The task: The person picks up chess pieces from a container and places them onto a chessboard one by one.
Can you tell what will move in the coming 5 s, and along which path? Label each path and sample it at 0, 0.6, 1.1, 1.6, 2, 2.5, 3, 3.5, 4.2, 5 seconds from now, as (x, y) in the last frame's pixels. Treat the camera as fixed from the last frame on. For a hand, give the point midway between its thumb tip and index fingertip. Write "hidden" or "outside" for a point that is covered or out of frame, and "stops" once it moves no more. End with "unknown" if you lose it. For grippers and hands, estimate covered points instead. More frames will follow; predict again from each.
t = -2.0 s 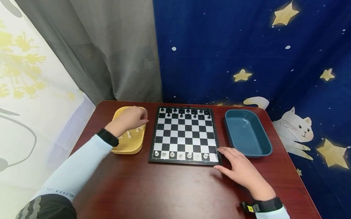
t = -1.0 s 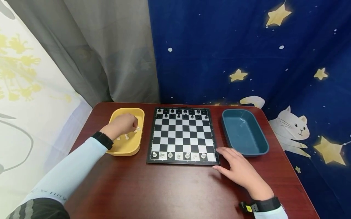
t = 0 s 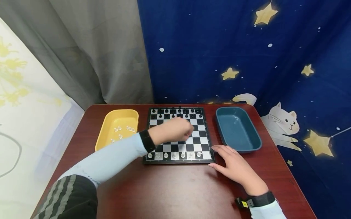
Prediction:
white chess pawn: (112, 141) (112, 141) (112, 141) (112, 141) (112, 141) (112, 141) (112, 141) (112, 139) (141, 138) hidden
left hand: (190, 137) (209, 151) (211, 153) (208, 148) (168, 132) (123, 129) (115, 136) (115, 137) (143, 139) (154, 146)

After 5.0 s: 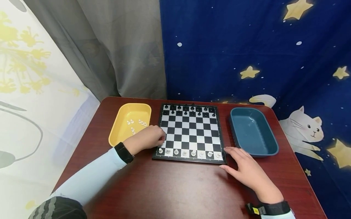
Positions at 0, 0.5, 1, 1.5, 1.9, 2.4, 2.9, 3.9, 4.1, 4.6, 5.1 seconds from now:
white chess pawn: (128, 122) (128, 122) (128, 122) (128, 122) (129, 122) (128, 117) (156, 131) (169, 143) stops
left hand: (166, 143) (166, 143) (150, 123) (131, 120) (130, 121) (133, 120) (159, 129) (173, 142) (172, 140) (147, 118) (134, 119)

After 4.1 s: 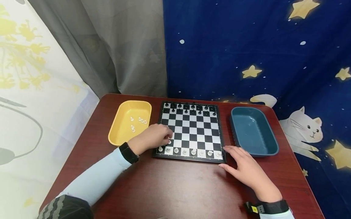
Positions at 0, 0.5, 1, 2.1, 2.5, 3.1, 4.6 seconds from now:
white chess pawn: (132, 119) hidden hidden (153, 118) (175, 136) (178, 143) (177, 143)
left hand: (172, 139) (147, 117) (134, 117) (156, 116) (178, 134) (181, 143) (141, 114)

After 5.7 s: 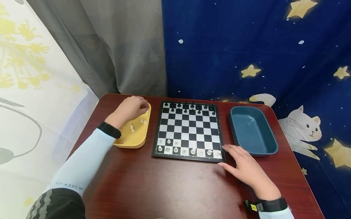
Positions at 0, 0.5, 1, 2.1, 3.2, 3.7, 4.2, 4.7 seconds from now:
white chess pawn: (147, 109) (181, 136) (185, 143) stops
white chess pawn: (142, 120) (142, 120) (142, 120) hidden (142, 121) (140, 114) (173, 124) (192, 139)
left hand: (151, 111) (185, 137) (188, 142) (174, 123) (144, 120) (145, 112) (176, 122) (196, 137)

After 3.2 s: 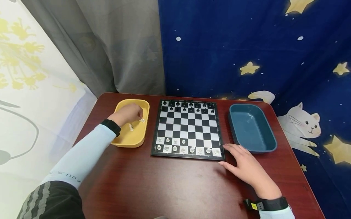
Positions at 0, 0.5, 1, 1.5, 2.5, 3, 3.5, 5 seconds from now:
white chess pawn: (140, 120) (138, 113) (172, 122) (191, 137) (192, 143) stops
left hand: (142, 119) (143, 111) (175, 121) (195, 136) (196, 142) (193, 135) (150, 107) (149, 110)

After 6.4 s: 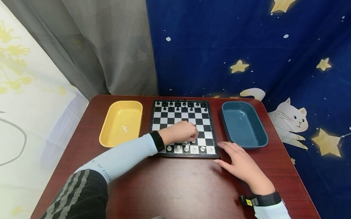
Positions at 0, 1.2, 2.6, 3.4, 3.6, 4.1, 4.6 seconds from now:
white chess pawn: (124, 127) (124, 127) (126, 117) (185, 133) (201, 138) (202, 142) (202, 143)
left hand: (197, 141) (138, 119) (129, 116) (193, 133) (201, 136) (206, 139) (206, 139)

